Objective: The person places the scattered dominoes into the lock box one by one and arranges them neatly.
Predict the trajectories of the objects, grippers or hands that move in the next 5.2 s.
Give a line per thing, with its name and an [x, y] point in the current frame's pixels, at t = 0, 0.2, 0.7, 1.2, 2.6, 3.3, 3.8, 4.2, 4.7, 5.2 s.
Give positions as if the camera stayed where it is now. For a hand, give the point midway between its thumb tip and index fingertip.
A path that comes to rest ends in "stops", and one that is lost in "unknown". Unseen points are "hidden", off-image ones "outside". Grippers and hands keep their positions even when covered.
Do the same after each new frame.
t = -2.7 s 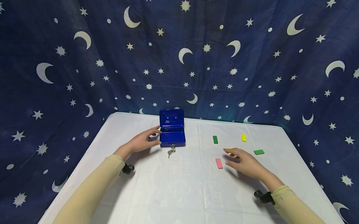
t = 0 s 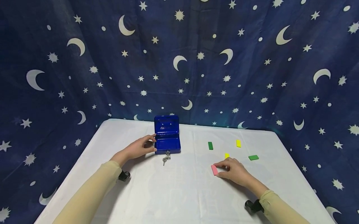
pink domino: [214, 170] [214, 170] [214, 170] [214, 170] [193, 144] [177, 140] [166, 140] [160, 142] [158, 144] [157, 144]
right hand: [217, 172] [217, 172] [217, 171] [216, 172] [196, 145] [179, 140] [167, 141] [161, 143] [159, 144] [159, 144]

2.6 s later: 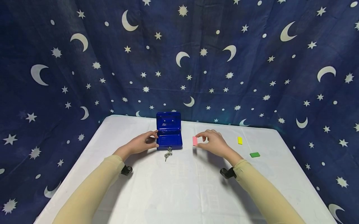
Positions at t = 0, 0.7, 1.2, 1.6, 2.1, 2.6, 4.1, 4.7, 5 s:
pink domino: [195, 141] [179, 137] [168, 137] [162, 139] stops
right hand: [198, 142] [181, 137] [169, 137] [163, 139] [161, 141] [161, 141] [182, 135] [200, 134] [210, 135]

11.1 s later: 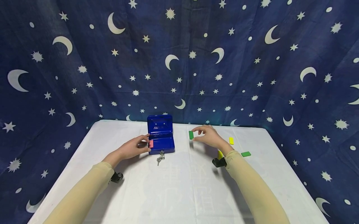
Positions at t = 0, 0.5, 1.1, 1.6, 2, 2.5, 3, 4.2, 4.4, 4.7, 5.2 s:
green domino: [191, 134] [183, 134] [171, 135] [166, 137] [161, 138] [156, 141] stops
right hand: [194, 136] [185, 135] [173, 137] [168, 138] [163, 139] [158, 142] stops

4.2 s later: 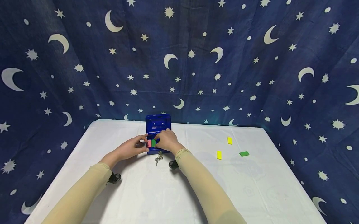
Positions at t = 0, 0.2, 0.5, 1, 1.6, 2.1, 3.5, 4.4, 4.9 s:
right hand: [155, 144] [155, 144] [155, 144] [155, 142] [159, 139] [170, 138] [210, 143] [222, 152] [224, 155]

